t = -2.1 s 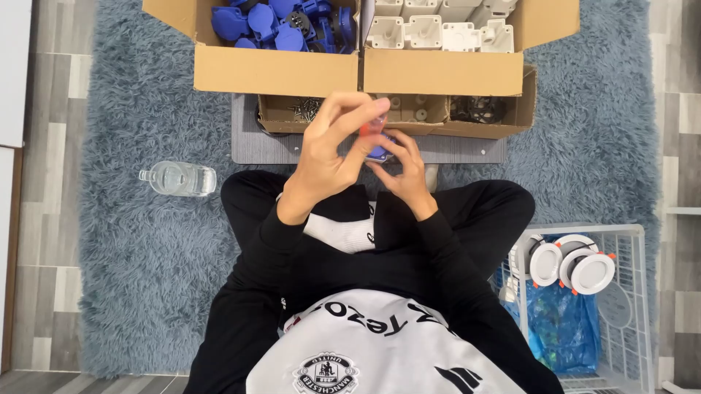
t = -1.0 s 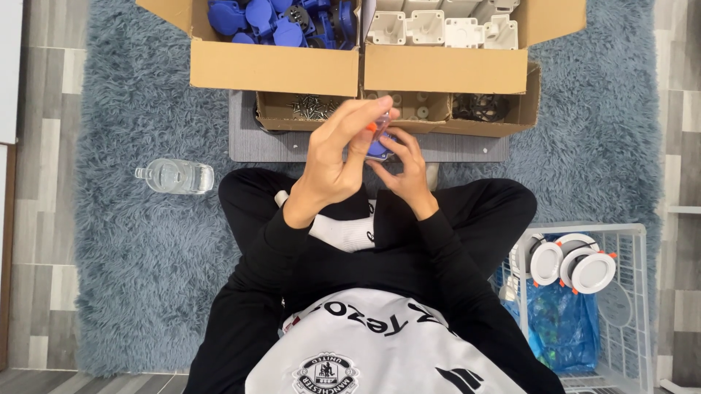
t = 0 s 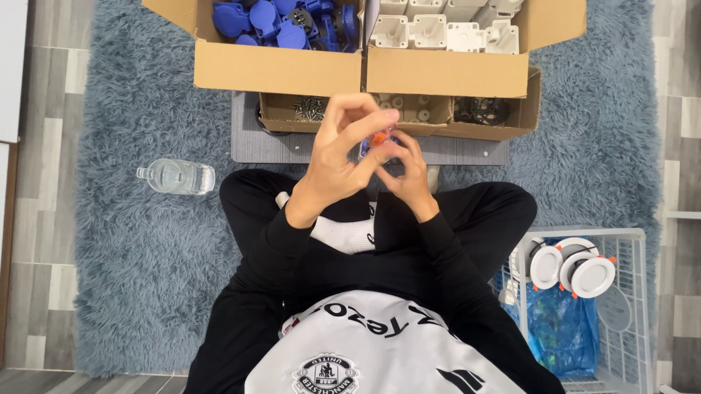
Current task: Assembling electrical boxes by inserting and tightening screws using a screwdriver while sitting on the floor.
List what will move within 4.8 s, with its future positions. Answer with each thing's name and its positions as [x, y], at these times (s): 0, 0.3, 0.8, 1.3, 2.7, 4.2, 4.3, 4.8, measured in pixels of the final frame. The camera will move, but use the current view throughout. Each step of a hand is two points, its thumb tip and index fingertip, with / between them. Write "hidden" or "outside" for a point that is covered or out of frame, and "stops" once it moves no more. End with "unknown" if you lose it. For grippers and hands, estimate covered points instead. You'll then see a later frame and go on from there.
orange-handled screwdriver: [381, 136] [382, 132] [379, 130] [385, 129] [303, 126] [254, 119] [244, 134] [264, 208]
left hand: [398, 145]/[396, 111] [383, 136]/[402, 109] [387, 138]/[395, 100] [390, 143]/[398, 110] [306, 139]/[265, 107] [267, 129]/[224, 133] [255, 147]/[202, 158] [241, 221]/[183, 206]
right hand: [372, 161]/[385, 141] [371, 162]/[383, 140] [371, 162]/[383, 141] [372, 163]/[384, 143] [374, 165]/[385, 141] [372, 164]/[384, 141] [374, 164]/[384, 140] [383, 193]/[369, 169]

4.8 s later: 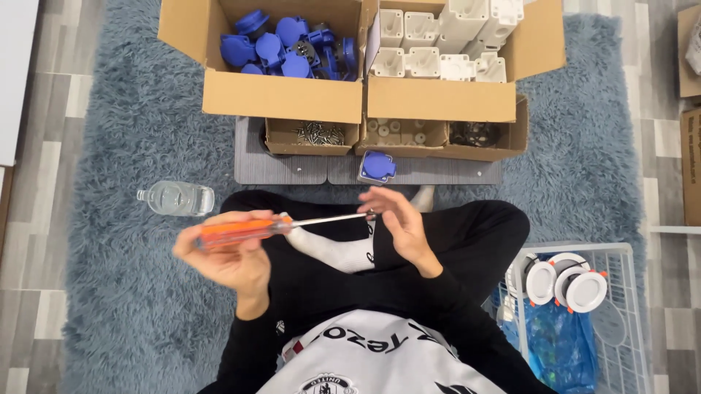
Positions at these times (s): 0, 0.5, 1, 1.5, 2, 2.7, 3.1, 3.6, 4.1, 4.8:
orange-handled screwdriver: [274, 227] [287, 221] [290, 219] [288, 217] [269, 195] [293, 141] [320, 128] [347, 125] [362, 122] [361, 126]
small metal screw: [371, 214] [374, 215] [380, 210] [377, 214] [357, 186] hidden hidden hidden hidden hidden
left hand: [251, 240]/[194, 226] [271, 229]/[220, 217] [270, 227]/[221, 215] [268, 222]/[218, 207] [255, 207]/[195, 191] [304, 142]/[258, 123] [335, 134]/[294, 105] [367, 139]/[345, 99] [382, 133]/[381, 101] [364, 124]/[375, 96]
right hand: [386, 210]/[371, 187] [379, 216]/[375, 207] [385, 208]/[388, 202] [377, 216]/[386, 215] [364, 187]/[369, 174] [359, 177]/[368, 179] stops

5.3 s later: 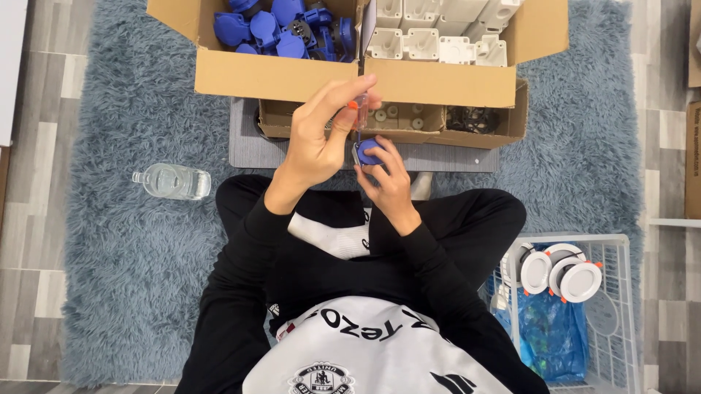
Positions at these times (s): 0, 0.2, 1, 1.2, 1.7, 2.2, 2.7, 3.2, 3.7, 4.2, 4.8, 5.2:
left hand: [360, 109]/[373, 80] [382, 127]/[376, 89] [380, 130]/[377, 90] [370, 115]/[377, 84] [368, 109]/[378, 83] [363, 110]/[373, 79] [366, 112]/[379, 88] [367, 114]/[379, 89] [381, 127]/[381, 89] [386, 127]/[384, 92] [371, 117]/[378, 81] [369, 116]/[379, 82]

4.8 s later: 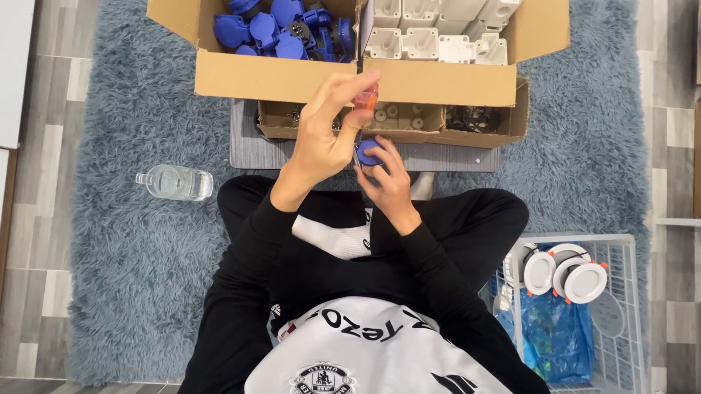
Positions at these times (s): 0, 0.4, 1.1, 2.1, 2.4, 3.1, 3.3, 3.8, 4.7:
orange-handled screwdriver: [367, 102] [370, 105] [374, 112] [355, 234] [357, 230] [356, 206] stops
white electrical box with blue lid: [368, 153] [368, 153] [372, 153] [373, 149] [376, 154] [375, 227] [373, 227] [372, 234] [373, 233]
left hand: [371, 113]/[376, 76] [368, 113]/[377, 77] [383, 123]/[384, 76] [355, 227]/[370, 225] [353, 230]/[365, 234] [347, 216]/[368, 205] [359, 227]/[366, 202] [357, 223]/[372, 213] [367, 236]/[369, 211]
right hand: [357, 168]/[370, 177] [357, 168]/[370, 177] [356, 162]/[364, 167] [357, 163]/[389, 142] [363, 165]/[391, 140] [373, 243]/[388, 204] [370, 246]/[383, 207] [371, 250]/[376, 219] [371, 250]/[375, 221]

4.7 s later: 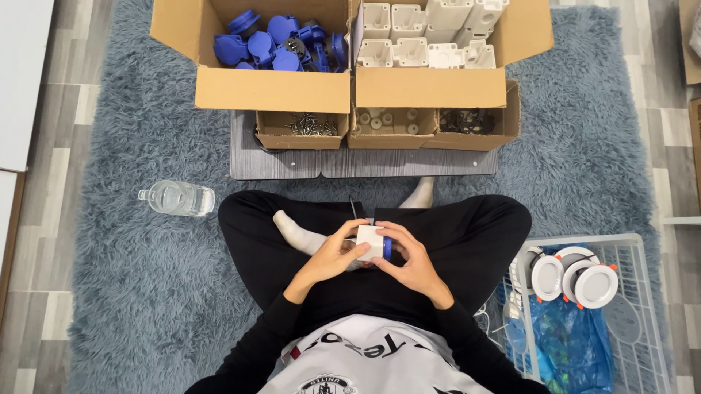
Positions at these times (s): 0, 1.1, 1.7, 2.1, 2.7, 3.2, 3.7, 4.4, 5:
white electrical box with blue lid: [373, 243] [377, 240] [370, 243] [369, 246] [374, 244] [377, 241] [376, 243] [375, 247] [395, 252]
left hand: [369, 246]/[369, 222] [374, 259]/[368, 220] [374, 263]/[372, 229] [363, 243]/[366, 224] [366, 249]/[366, 224] [372, 262]/[369, 225] [370, 260]/[370, 228] [371, 262]/[366, 227] [385, 273]/[388, 239]
right hand: [372, 260]/[375, 231] [382, 251]/[386, 223] [382, 243]/[380, 218] [370, 257]/[373, 230] [380, 250]/[379, 228] [380, 247]/[385, 218] [375, 255]/[379, 225] [374, 260]/[377, 231] [401, 257]/[399, 230]

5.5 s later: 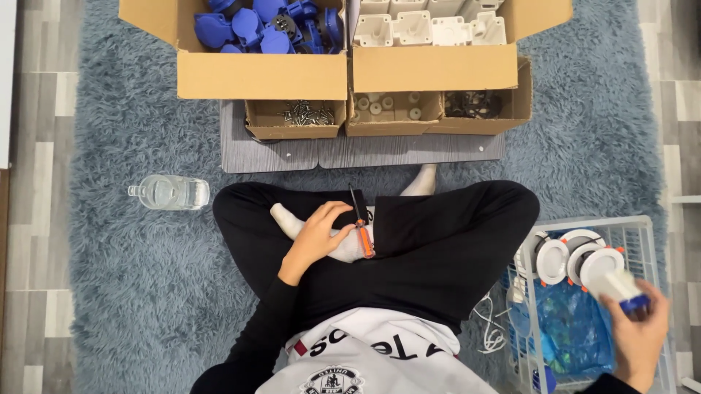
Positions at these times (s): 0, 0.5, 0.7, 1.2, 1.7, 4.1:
white electrical box with blue lid: [622, 293] [560, 331] [558, 343] [554, 346] hidden hidden
left hand: [351, 227]/[349, 210] [353, 232]/[356, 218] [352, 233]/[357, 219] stops
right hand: [604, 301]/[640, 282] [557, 340]/[562, 317] [556, 352]/[558, 331] [539, 340]/[563, 337] [557, 343]/[568, 328] [441, 148]/[439, 140]

